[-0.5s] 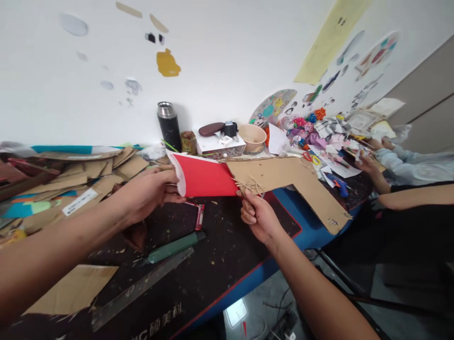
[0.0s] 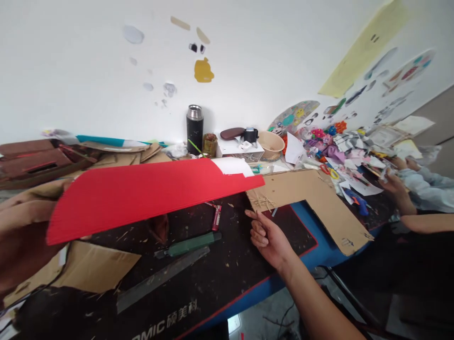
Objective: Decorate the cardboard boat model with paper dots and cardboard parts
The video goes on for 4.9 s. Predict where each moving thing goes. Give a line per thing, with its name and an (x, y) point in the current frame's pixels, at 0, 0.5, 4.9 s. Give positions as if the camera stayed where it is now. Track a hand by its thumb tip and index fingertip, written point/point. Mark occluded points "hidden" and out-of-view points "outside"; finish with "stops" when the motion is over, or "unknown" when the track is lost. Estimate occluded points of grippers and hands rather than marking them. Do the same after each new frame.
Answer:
red corrugated paper sheet: (185, 187) (140, 196) (144, 190)
right hand: (256, 211)/(247, 213) (200, 200)/(192, 209) (172, 205)/(175, 217)

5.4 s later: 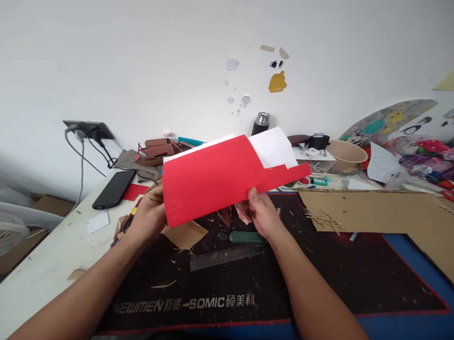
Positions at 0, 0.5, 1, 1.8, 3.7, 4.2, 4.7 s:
red corrugated paper sheet: (223, 178) (223, 174) (217, 180) (208, 188) (212, 186) (213, 186) (194, 170)
left hand: (189, 205)/(184, 193) (181, 192)/(166, 183) (167, 184)/(167, 188) (174, 185)/(172, 181) unknown
right hand: (251, 187)/(237, 197) (247, 182)/(255, 206) (242, 183)/(247, 201) (233, 190)/(236, 203) (235, 189)/(239, 203) (247, 183)/(246, 198) (242, 189)/(227, 196)

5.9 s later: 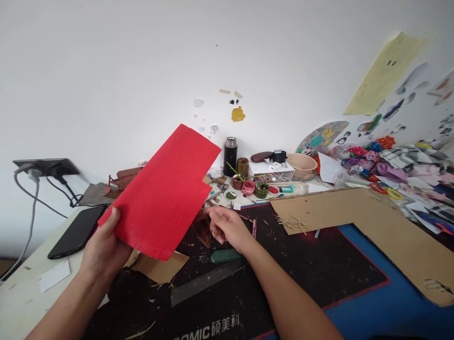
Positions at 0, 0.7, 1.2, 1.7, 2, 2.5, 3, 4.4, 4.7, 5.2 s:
red corrugated paper sheet: (163, 192) (161, 191) (165, 193) (173, 196) (162, 179) (161, 191) (160, 201) (169, 229) (163, 228) (121, 198)
left hand: (121, 208)/(130, 195) (117, 209)/(128, 195) (125, 209)/(132, 199) (134, 207)/(141, 202) (120, 204)/(127, 196) unknown
right hand: (209, 209)/(201, 213) (216, 202)/(216, 215) (211, 207)/(207, 218) (208, 211)/(209, 223) (206, 214)/(204, 223) (207, 212)/(202, 220) (208, 211)/(199, 214) (195, 229)/(202, 235) (195, 222)/(198, 229) (214, 230)/(214, 235)

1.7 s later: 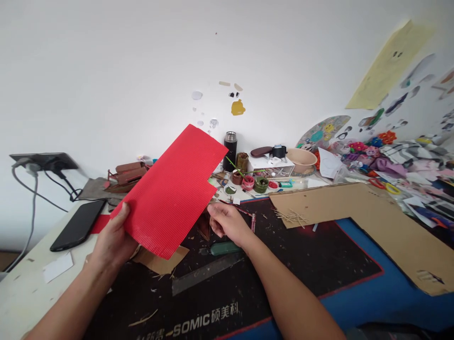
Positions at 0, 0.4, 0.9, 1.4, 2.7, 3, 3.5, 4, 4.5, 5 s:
red corrugated paper sheet: (172, 191) (161, 173) (160, 186) (159, 196) (168, 223) (163, 222) (120, 192) (88, 201) (73, 209) (89, 211)
brown cardboard boat model: (203, 226) (203, 226) (203, 226) (203, 226) (203, 226) (203, 226) (203, 226) (203, 226) (203, 226) (190, 215)
left hand: (134, 201)/(140, 197) (119, 198)/(126, 190) unknown
right hand: (208, 205)/(208, 217) (205, 208)/(204, 217) (206, 206)/(202, 214) (207, 205)/(199, 209) (195, 223)/(201, 228) (195, 215)/(198, 222) (214, 223)/(213, 229) (193, 262)/(196, 265) (169, 246)/(171, 243) (184, 207)/(199, 188)

